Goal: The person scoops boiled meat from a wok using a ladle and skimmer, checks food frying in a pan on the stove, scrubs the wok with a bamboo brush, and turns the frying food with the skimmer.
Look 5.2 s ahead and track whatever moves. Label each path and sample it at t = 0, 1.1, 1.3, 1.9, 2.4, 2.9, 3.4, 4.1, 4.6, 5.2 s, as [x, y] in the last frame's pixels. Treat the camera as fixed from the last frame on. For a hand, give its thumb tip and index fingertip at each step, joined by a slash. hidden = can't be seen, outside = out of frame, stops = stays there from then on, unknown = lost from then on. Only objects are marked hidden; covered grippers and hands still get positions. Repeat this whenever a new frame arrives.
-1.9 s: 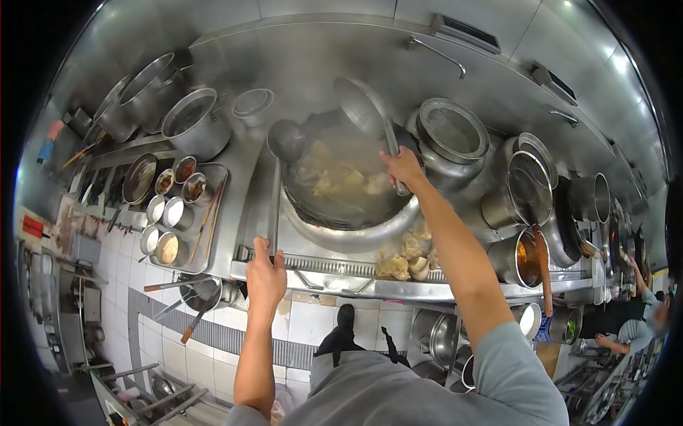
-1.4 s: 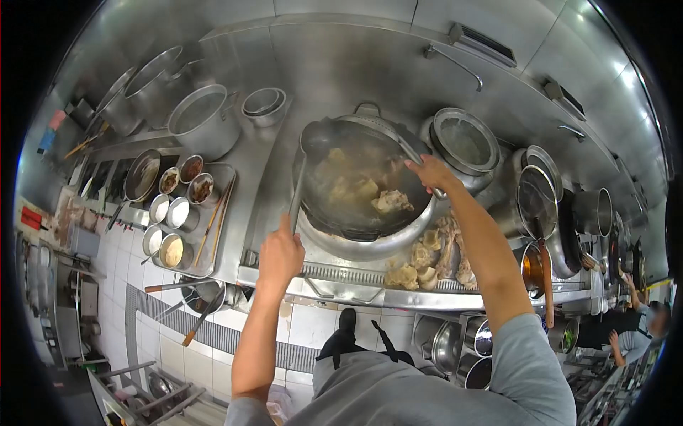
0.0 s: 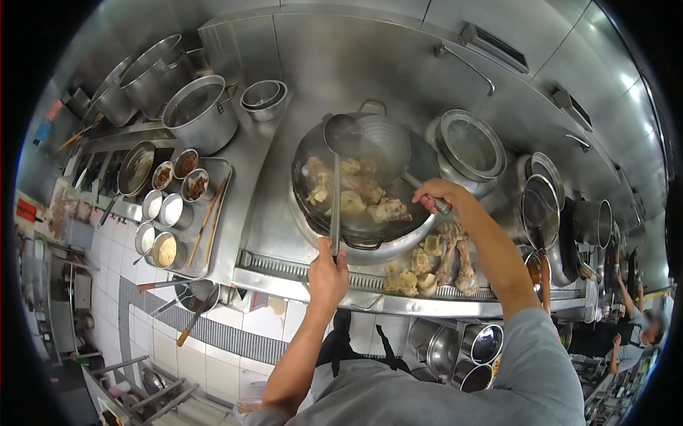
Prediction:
long-handled metal ladle: [340, 138] [348, 139] [350, 145] [335, 152] [315, 164] [330, 149] [338, 148] [320, 155] [343, 153] [377, 150]
perforated steel skimmer: [380, 148] [494, 186] [499, 227] [493, 183] [422, 155] [386, 139] [412, 156] [390, 162] [400, 173] [406, 178]
pale knobbly meat chunk: [390, 211] [390, 211] [390, 211] [390, 211] [390, 211] [390, 211] [390, 211] [368, 207] [358, 208] hidden
small boiled meat piece: [353, 167] [475, 192] [484, 237] hidden hidden hidden hidden hidden hidden hidden
left hand: [341, 254]/[331, 245] [306, 252]/[297, 244] [304, 253]/[295, 246] [284, 273]/[272, 264] [274, 265]/[264, 252] [283, 238]/[274, 225] [284, 234]/[274, 221] [276, 242]/[268, 230] [302, 227]/[294, 215] [342, 231]/[335, 216]
right hand: [415, 202]/[426, 201] [497, 254]/[506, 262] [498, 290]/[500, 292] [492, 265]/[498, 266] [425, 204]/[434, 212] [415, 184]/[428, 182] [431, 202]/[440, 209] [401, 206]/[407, 211] [397, 216]/[404, 220] [389, 213]/[397, 217]

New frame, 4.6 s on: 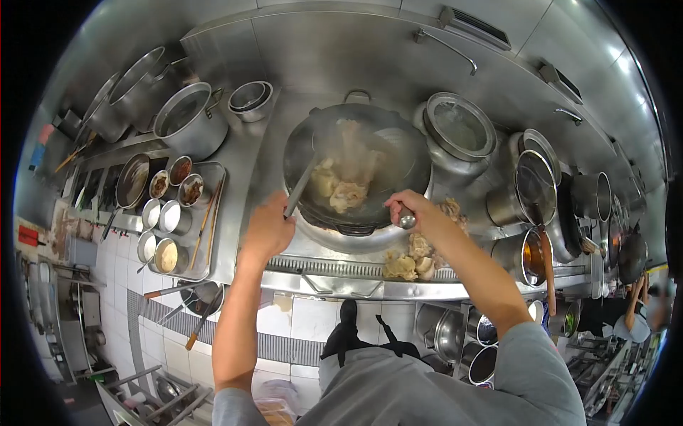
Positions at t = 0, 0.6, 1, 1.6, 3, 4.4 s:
long-handled metal ladle: [326, 143] [360, 136] [383, 141] [391, 136] [473, 215] [313, 160]
perforated steel skimmer: [386, 158] [392, 162] [407, 168] [412, 165] [496, 229] [371, 164]
long meaty leg bone: hidden hidden hidden [401, 159] [424, 295] [424, 295]
yellowish meat chunk: [324, 182] [324, 182] [324, 182] [324, 182] [324, 182] [341, 180]
left hand: [292, 218]/[284, 206] [332, 218]/[324, 204] [354, 235]/[349, 219] [367, 254]/[367, 233] [427, 285]/[425, 271] [283, 244]/[275, 234]
right hand: [387, 201]/[394, 203] [378, 198]/[387, 201] [395, 197]/[405, 203] [405, 199]/[413, 203] [484, 278]/[483, 282] [393, 190]/[389, 208]

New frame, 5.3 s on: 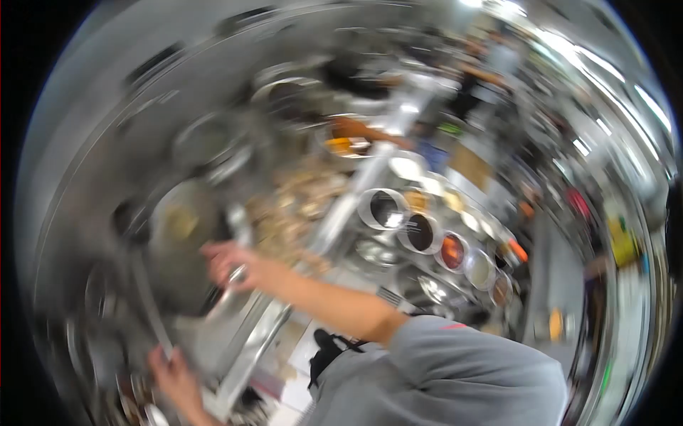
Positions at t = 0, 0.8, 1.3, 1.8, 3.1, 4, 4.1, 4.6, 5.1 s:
long-handled metal ladle: [131, 226] hidden hidden hidden [157, 177] [159, 163] [171, 152] [210, 147] [205, 155]
perforated steel skimmer: [190, 226] hidden hidden [327, 167] [282, 152] [289, 196] [296, 194] [331, 203] [331, 212]

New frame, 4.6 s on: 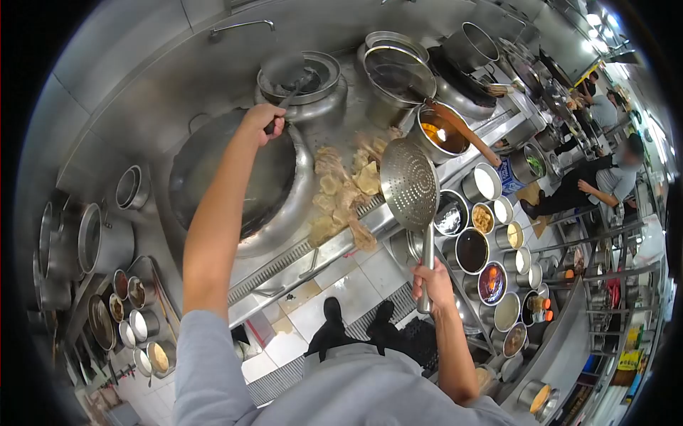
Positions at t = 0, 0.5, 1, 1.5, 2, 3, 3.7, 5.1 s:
long-handled metal ladle: [305, 81] [299, 87] [286, 82] [291, 85] [310, 79] [309, 95] [300, 80] [338, 109]
perforated steel skimmer: [410, 185] [406, 195] [387, 205] [410, 267] [381, 265] [349, 208] [396, 198] [404, 197]
long meaty leg bone: [357, 228] [357, 228] [357, 228] [357, 228] [355, 219] hidden [363, 192] [363, 192]
left hand: [284, 109]/[278, 112] [270, 120]/[263, 120] [249, 130]/[241, 120] [249, 138]/[242, 131] [254, 146]/[246, 141] [264, 166]/[256, 160] [292, 110]/[291, 110] [263, 165]/[261, 148]
right hand: [415, 270]/[421, 264] [417, 281]/[424, 275] [427, 275]/[438, 270] [452, 330]/[464, 322] [418, 322]/[431, 315] [381, 254]/[392, 249] [410, 273]/[415, 277] [413, 261]/[416, 267]

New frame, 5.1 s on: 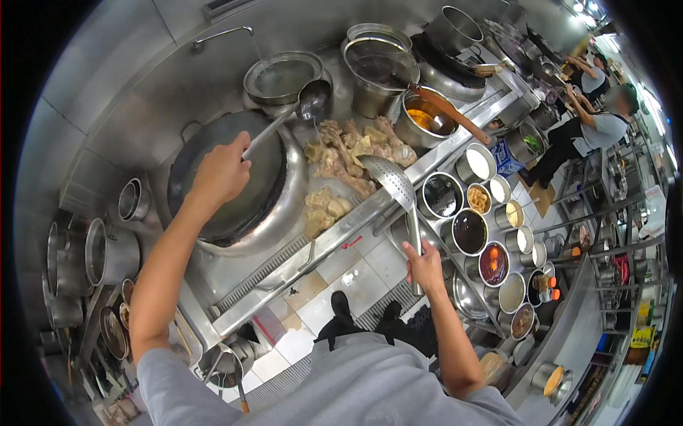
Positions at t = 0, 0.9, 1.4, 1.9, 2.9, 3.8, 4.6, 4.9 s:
long-handled metal ladle: [313, 102] [287, 78] [326, 100] [320, 121] [149, 169] [175, 279] [205, 277] [205, 277]
perforated steel skimmer: [391, 181] [400, 187] [403, 188] [399, 197] [318, 122] [210, 278] [216, 275] [216, 275]
left hand: [247, 162]/[243, 147] [267, 100]/[262, 102] [279, 132]/[272, 129] [251, 161]/[250, 146] [170, 327]/[164, 319] [233, 365]/[228, 364] [258, 374]/[259, 366] [326, 393]/[322, 394]
right hand: [405, 245]/[409, 251] [412, 258]/[413, 264] [415, 257]/[417, 264] [414, 265]/[415, 271] [369, 218]/[349, 224] [237, 325]/[247, 331] [353, 324]/[352, 320] [418, 313]/[421, 313]

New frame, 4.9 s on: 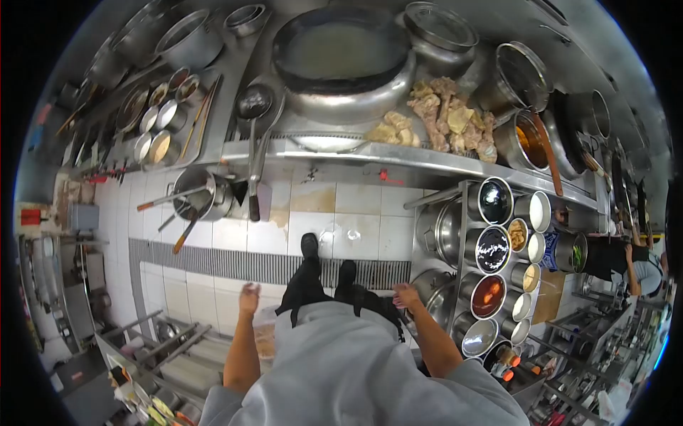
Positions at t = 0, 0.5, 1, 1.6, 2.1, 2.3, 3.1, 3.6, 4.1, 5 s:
left hand: [257, 285]/[252, 285] [252, 320]/[249, 317] [230, 343]/[229, 342] [275, 360]/[280, 362] [273, 354]/[280, 354] [223, 361]/[226, 361] [126, 324]/[127, 324] [96, 306]/[95, 305] [111, 302]/[110, 299] [74, 237]/[75, 236]
right hand: [393, 285]/[393, 289] [376, 275]/[379, 276] [280, 250]/[286, 246] [184, 303]/[185, 297] [175, 310]/[171, 307] [164, 318]/[162, 312] [110, 277]/[110, 272] [123, 245]/[128, 244] [136, 238]/[140, 238] [70, 202]/[74, 199]

